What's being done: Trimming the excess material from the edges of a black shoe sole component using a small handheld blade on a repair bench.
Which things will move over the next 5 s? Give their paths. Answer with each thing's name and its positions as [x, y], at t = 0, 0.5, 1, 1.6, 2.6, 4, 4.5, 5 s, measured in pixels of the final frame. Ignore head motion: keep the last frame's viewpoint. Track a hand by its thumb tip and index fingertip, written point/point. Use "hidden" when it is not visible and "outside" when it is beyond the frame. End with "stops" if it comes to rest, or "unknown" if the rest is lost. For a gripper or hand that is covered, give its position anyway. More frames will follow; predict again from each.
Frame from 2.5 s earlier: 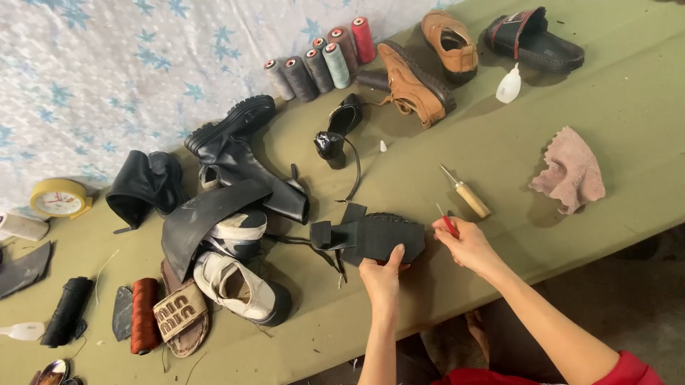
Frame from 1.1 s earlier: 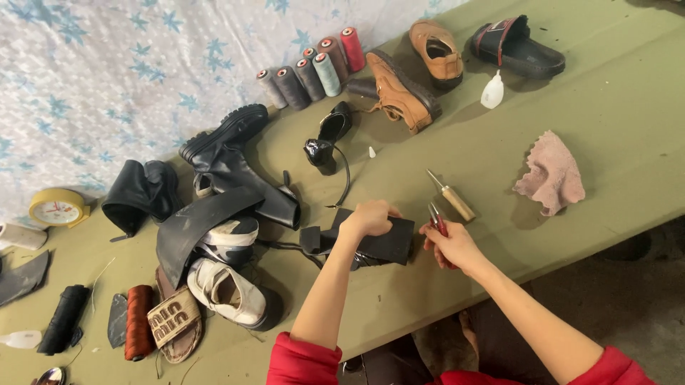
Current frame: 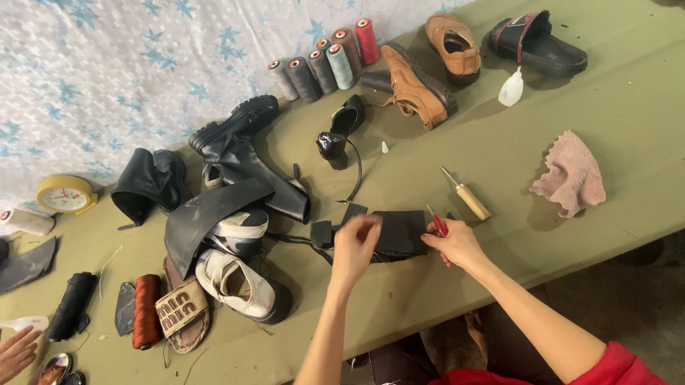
black heeled sandal with rubber sole sheet: [385, 233] [385, 233] [371, 236] [371, 235] [348, 223] [305, 247] stops
red-handled thread snips: [438, 224] [440, 206] [400, 219] [401, 218] [393, 223] [411, 233] stops
left hand: [377, 224]/[380, 220] [393, 264]/[397, 267] [395, 255]/[380, 259] [392, 256]/[380, 259] [390, 248]/[360, 231] [349, 250]/[335, 234] stops
right hand: [424, 240]/[428, 235] [427, 216]/[442, 208] [396, 237]/[398, 210] [395, 240]/[400, 210] [373, 252]/[396, 231] [387, 241]/[381, 238] [380, 244]/[384, 248] [378, 244]/[379, 240]

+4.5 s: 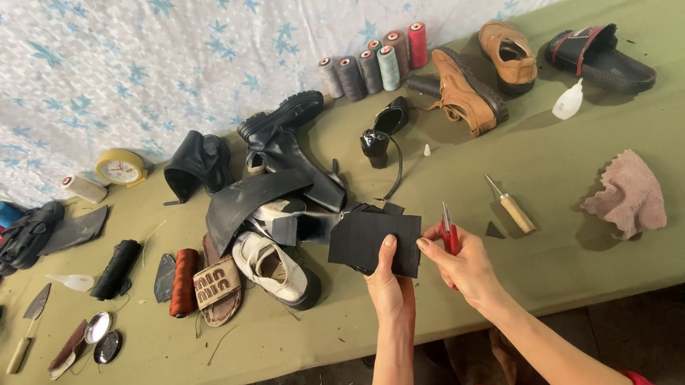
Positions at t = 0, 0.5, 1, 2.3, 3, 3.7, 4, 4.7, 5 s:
black heeled sandal with rubber sole sheet: [351, 234] [351, 235] [347, 239] [357, 231] [355, 223] [365, 229] [368, 229] [396, 226] [397, 227]
red-handled thread snips: [449, 233] [451, 234] [449, 237] [425, 252] [439, 247] [445, 241] [442, 242] [457, 223] [456, 227]
left hand: [392, 239]/[376, 225] [389, 241]/[375, 228] [395, 249]/[381, 230] [392, 242]/[377, 228] [376, 239]/[375, 230] [405, 251]/[392, 234] [412, 249]/[396, 232] [430, 263]/[424, 241] [429, 264]/[423, 244]
right hand: [421, 242]/[424, 246] [420, 240]/[420, 237] [423, 245]/[426, 246] [421, 257]/[438, 275] [418, 262]/[429, 259] [421, 248]/[429, 244] [424, 246]/[421, 241] [428, 229]/[430, 229] [427, 232]/[431, 231]

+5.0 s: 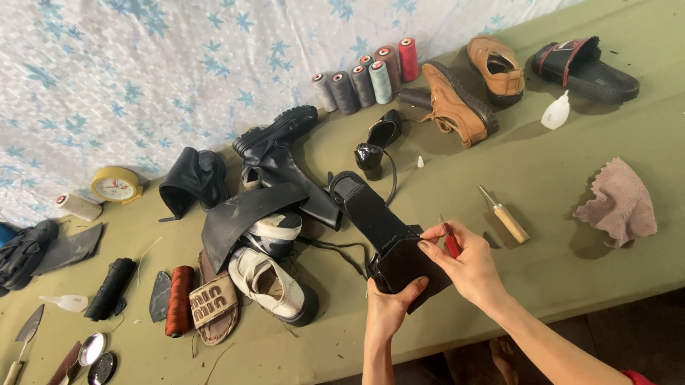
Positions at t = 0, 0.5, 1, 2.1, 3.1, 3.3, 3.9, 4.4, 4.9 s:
black heeled sandal with rubber sole sheet: [393, 241] [397, 248] [398, 251] [409, 246] [369, 243] [367, 245] [368, 238] [392, 230] [388, 232]
red-handled thread snips: [451, 240] [446, 237] [443, 238] [450, 241] [448, 251] [446, 253] [461, 237] [471, 235] [468, 235]
left hand: [425, 278]/[419, 257] [422, 285]/[411, 255] [419, 286]/[408, 256] [418, 271]/[397, 294] [410, 259]/[395, 245] [406, 260]/[390, 244] [402, 237]/[382, 236] [426, 235]/[403, 240] [415, 244]/[403, 240]
right hand: [422, 245]/[426, 244] [424, 250]/[432, 250] [422, 249]/[441, 257] [435, 243]/[424, 238] [417, 263]/[436, 271] [416, 263]/[429, 266] [452, 249]/[458, 228] [463, 241]/[473, 223] [460, 242]/[470, 224]

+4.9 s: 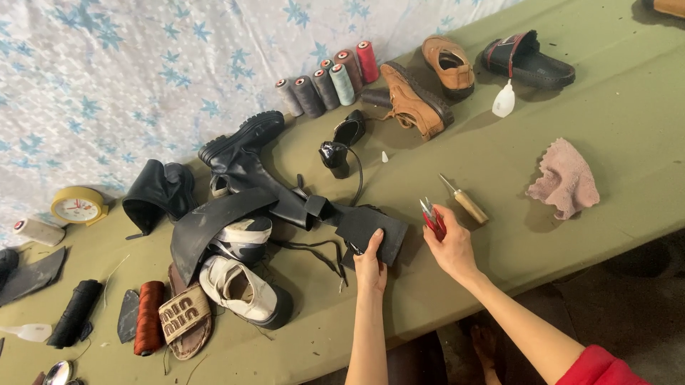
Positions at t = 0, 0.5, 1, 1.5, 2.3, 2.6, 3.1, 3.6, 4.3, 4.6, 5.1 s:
black heeled sandal with rubber sole sheet: [358, 225] [355, 226] [354, 225] [353, 228] [356, 229] [354, 229] [356, 225] [352, 207] [355, 215] [352, 213] [342, 212]
red-handled thread snips: [432, 220] [437, 224] [435, 220] [434, 221] [434, 223] [435, 223] [432, 221] [428, 239] [389, 258] [384, 252] [405, 227]
left hand: [382, 233]/[373, 233] [379, 232]/[372, 228] [377, 229]/[372, 228] [377, 235]/[372, 230] [381, 234]/[371, 229] [379, 235]/[369, 229] [382, 231]/[373, 226] [377, 210]/[373, 211] [359, 233]/[369, 237] [361, 234]/[369, 229] [369, 227]/[367, 218]
right hand: [425, 228]/[434, 210] [425, 228]/[435, 208] [427, 224]/[434, 217] [425, 225]/[431, 221] [427, 226]/[432, 225] [428, 227]/[433, 224] [429, 224]/[429, 230] [422, 222]/[408, 231] [369, 265]/[374, 250] [370, 254]/[379, 251] [390, 233]/[397, 237]

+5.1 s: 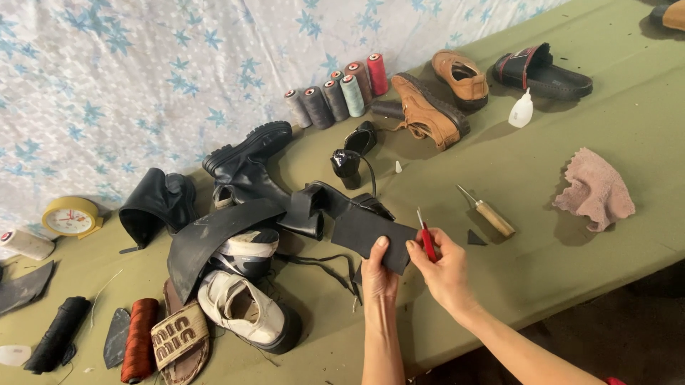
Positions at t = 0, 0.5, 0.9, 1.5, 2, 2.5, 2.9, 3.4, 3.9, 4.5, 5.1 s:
black heeled sandal with rubber sole sheet: [355, 222] [363, 223] [359, 223] [365, 221] [357, 225] [365, 221] [367, 221] [367, 220] [367, 221] [374, 220] [375, 219]
red-handled thread snips: [426, 238] [436, 229] [442, 248] [427, 242] [428, 243] [425, 241] [426, 239] [426, 240] stops
left hand: [384, 239]/[381, 230] [404, 233]/[385, 227] [401, 230]/[381, 225] [411, 231]/[387, 226] [397, 228]/[376, 225] [405, 234]/[388, 228] [410, 233]/[390, 226] [410, 234]/[390, 226] [410, 233]/[388, 225] [420, 235]/[394, 221] [420, 239]/[396, 224]
right hand: [409, 244]/[417, 249] [418, 237]/[425, 244] [443, 234]/[430, 250] [427, 248]/[425, 257] [425, 248]/[426, 259] [426, 243]/[430, 262] [424, 237]/[430, 265] [426, 235]/[439, 269] [427, 237]/[440, 268] [429, 237]/[440, 265] [433, 237]/[442, 268]

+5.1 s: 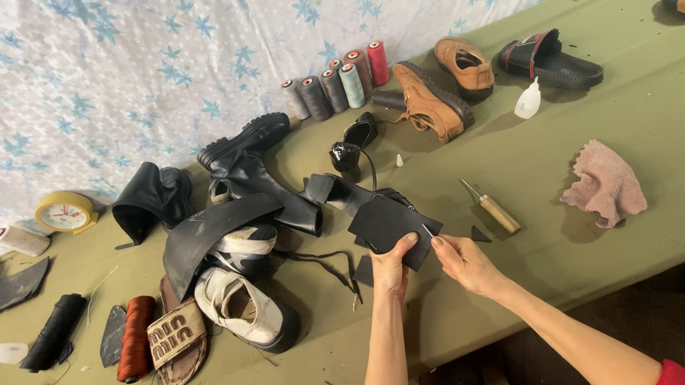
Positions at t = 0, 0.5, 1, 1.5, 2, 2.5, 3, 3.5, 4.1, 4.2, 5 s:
black heeled sandal with rubber sole sheet: [376, 215] [376, 214] [378, 216] [383, 216] [384, 216] [385, 215] [383, 216] [384, 216] [385, 216] [385, 216] [393, 215]
red-handled thread snips: [433, 237] [435, 241] [435, 237] [437, 236] [438, 235] [437, 230] [435, 231] [435, 233] [437, 232] [436, 231] [445, 212]
left hand: [422, 236]/[397, 220] [424, 235]/[398, 219] [420, 232]/[400, 222] [431, 236]/[405, 217] [431, 234]/[407, 217] [435, 237]/[409, 218] [432, 237]/[408, 221] [433, 237]/[411, 223] [434, 241]/[412, 226] stops
right hand: [436, 234]/[445, 266] [434, 243]/[445, 262] [436, 236]/[447, 267] [441, 235]/[453, 266] [442, 234]/[454, 266] [441, 228]/[455, 265] [442, 232]/[447, 257] [437, 233]/[452, 256] [436, 225]/[458, 256] [438, 229]/[461, 255] [447, 216]/[446, 226]

